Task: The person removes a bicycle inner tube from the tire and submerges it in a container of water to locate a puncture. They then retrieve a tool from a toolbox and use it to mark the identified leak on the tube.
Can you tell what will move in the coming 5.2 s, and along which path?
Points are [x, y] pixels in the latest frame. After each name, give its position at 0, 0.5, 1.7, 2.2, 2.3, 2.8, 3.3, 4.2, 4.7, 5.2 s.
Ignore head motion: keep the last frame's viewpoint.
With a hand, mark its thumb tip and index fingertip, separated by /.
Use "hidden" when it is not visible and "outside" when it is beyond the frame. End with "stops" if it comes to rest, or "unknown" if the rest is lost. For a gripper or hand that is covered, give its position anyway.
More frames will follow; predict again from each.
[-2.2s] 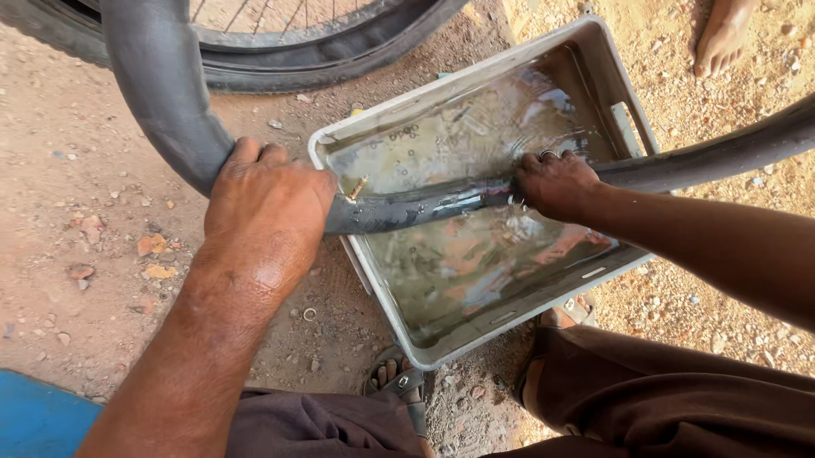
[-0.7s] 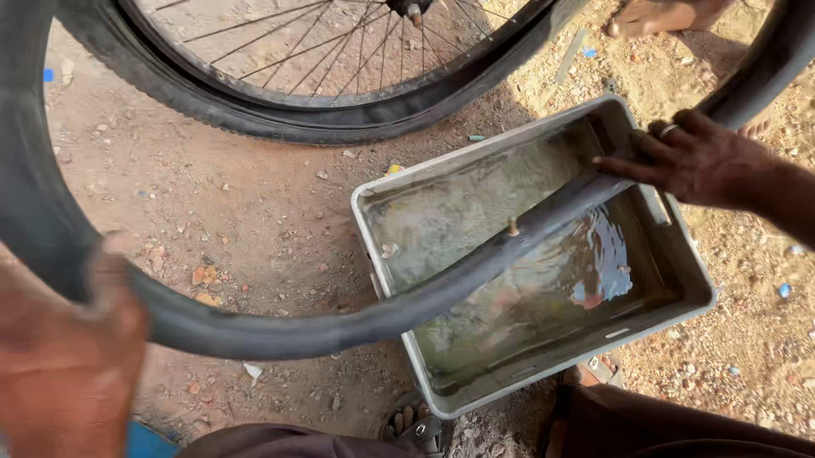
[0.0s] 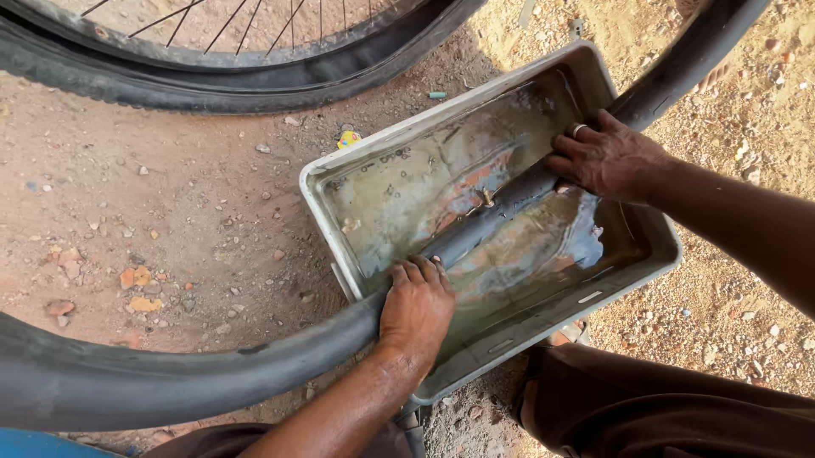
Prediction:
black rubber bicycle inner tube: [458, 238] [447, 235] [442, 290] [446, 239] [450, 231] [443, 223] [444, 223] [373, 291] [355, 230] [435, 221]
left hand: [433, 289]/[427, 257] [425, 284]/[413, 258] [405, 330]/[429, 260] [402, 283]/[405, 245] [409, 273]/[405, 244] [403, 272]/[393, 247] [410, 266]/[398, 243] outside unknown
right hand: [560, 187]/[554, 163] [542, 180]/[523, 165] [494, 288]/[455, 262] [601, 190]/[549, 157] [583, 194]/[550, 151] [553, 176]/[536, 158] [546, 177]/[524, 159] [453, 277]/[416, 244] [559, 199]/[511, 172] [581, 163]/[568, 128]

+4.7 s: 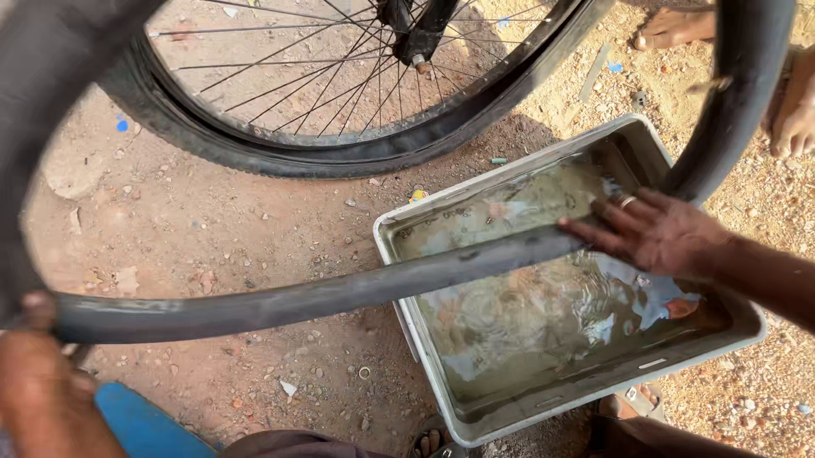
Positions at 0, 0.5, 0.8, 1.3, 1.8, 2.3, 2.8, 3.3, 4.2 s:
black rubber bicycle inner tube: [420, 276] [491, 272] [503, 268] [499, 265] [497, 267] [502, 267] [491, 294] [508, 274] [500, 275]
right hand: [620, 259]/[570, 232] [645, 225]/[631, 191] [658, 230]/[629, 190] [601, 205]/[580, 192] [607, 209]/[587, 194] [660, 215]/[626, 187] [552, 310]/[513, 268] [678, 239]/[620, 215] [627, 249]/[600, 230]

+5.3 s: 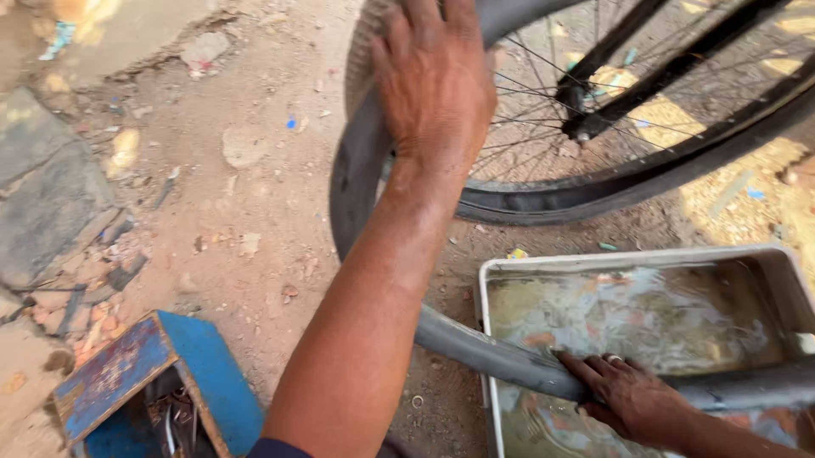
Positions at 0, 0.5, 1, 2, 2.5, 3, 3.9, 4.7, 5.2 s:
black rubber bicycle inner tube: [458, 343] [468, 360] [589, 366] [589, 362] [589, 377] [569, 407] [589, 368] [594, 364] [563, 364]
left hand: [490, 58]/outside [214, 222]/[169, 212] [529, 406]/[555, 361] [540, 387]/[535, 361] [532, 392]/[539, 361] [501, 419]/[550, 372] [541, 387]/[541, 360] [540, 387]/[543, 360] [490, 359]/[490, 332]
right hand: [585, 410]/[566, 352] [641, 372]/[605, 329] outside/[739, 325] [726, 362]/[701, 338] [752, 393]/[690, 342] [635, 431]/[590, 381] [748, 380]/[703, 343] [735, 376]/[700, 340] [772, 386]/[720, 333]

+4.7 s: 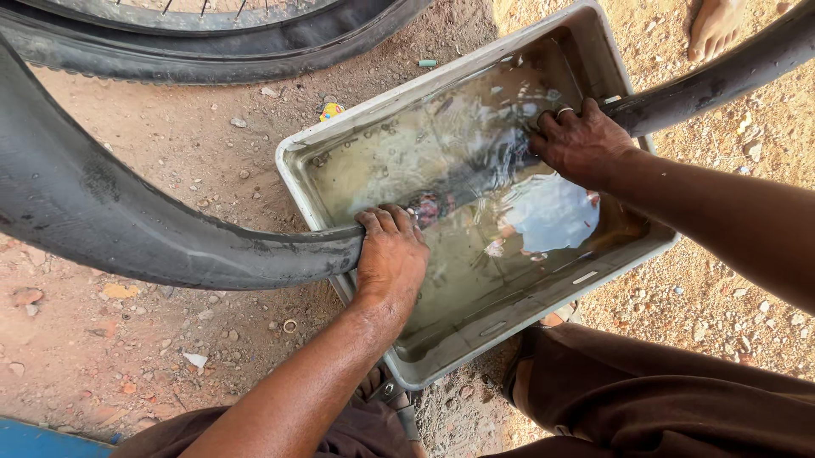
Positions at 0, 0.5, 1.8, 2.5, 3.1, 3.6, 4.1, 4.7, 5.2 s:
black rubber bicycle inner tube: [446, 197] [416, 216] [439, 193] [444, 192] [446, 190] [440, 213] [435, 215] [443, 200] [442, 194]
left hand: [403, 245]/[398, 216] [333, 257]/[322, 224] [377, 227]/[371, 210] [384, 237]/[373, 220] [379, 228]/[369, 207] [392, 234]/[392, 203] [385, 235]/[402, 203] [393, 231]/[382, 201] [389, 232]/[386, 198]
right hand: [559, 156]/[528, 132] [586, 153]/[543, 118] [558, 163]/[538, 129] [570, 165]/[567, 150] [564, 162]/[550, 132] [542, 199]/[534, 148] [547, 233]/[509, 167] [562, 170]/[553, 153] [560, 175]/[551, 158]

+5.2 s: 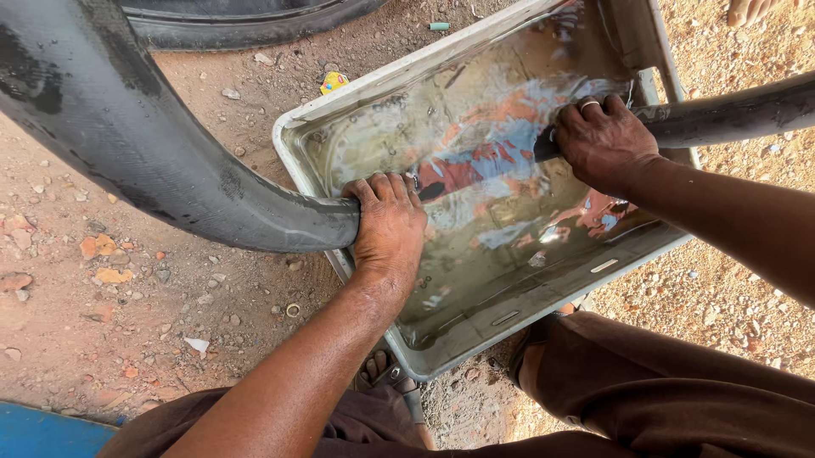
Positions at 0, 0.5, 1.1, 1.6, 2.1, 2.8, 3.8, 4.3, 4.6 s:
black rubber bicycle inner tube: [452, 172] [454, 172] [456, 171] [455, 168] [455, 170] [436, 193] [450, 180] stops
left hand: [396, 212]/[392, 175] [396, 215]/[400, 174] [395, 218]/[402, 176] [392, 213]/[398, 170] [390, 214]/[399, 173] [356, 231]/[352, 182] [377, 198]/[367, 170] [382, 199]/[373, 166] [383, 198]/[371, 165]
right hand: [579, 151]/[569, 132] [580, 152]/[572, 134] [576, 150]/[565, 129] [573, 149]/[566, 131] [569, 150]/[562, 129] [555, 159]/[550, 121] [644, 175]/[635, 113] [661, 170]/[639, 108] [659, 167]/[642, 108]

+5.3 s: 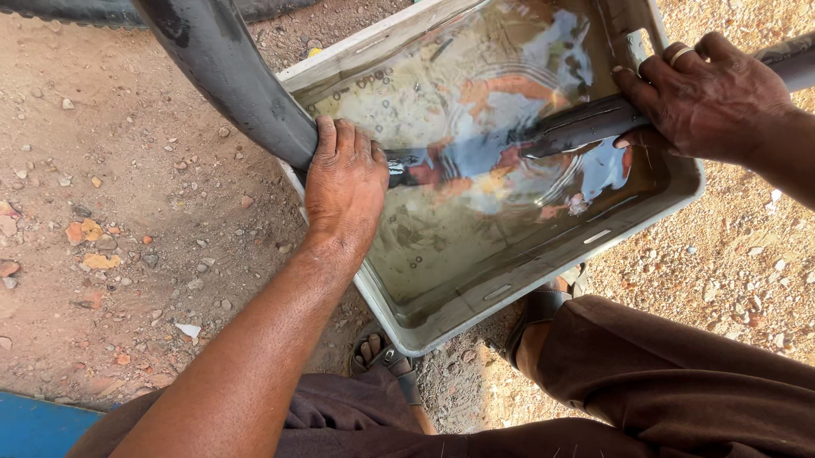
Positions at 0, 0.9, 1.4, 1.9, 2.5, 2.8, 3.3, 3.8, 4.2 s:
black rubber bicycle inner tube: [439, 162] [483, 183] [447, 170] [448, 167] [447, 165] [450, 175] [454, 167] stops
left hand: [369, 172]/[359, 139] [436, 213]/[481, 118] [378, 170]/[411, 123] [380, 184]/[372, 158] [380, 179]/[371, 148] [376, 187]/[370, 158] [382, 177]/[390, 142] [373, 171]/[379, 143] [365, 185]/[370, 155]
right hand: [638, 144]/[631, 72] [562, 181]/[545, 116] [615, 152]/[588, 102] [552, 152]/[544, 118] [544, 161]/[540, 123] [556, 167]/[544, 131] [590, 165]/[572, 115] [549, 165]/[539, 123] [555, 161]/[540, 133]

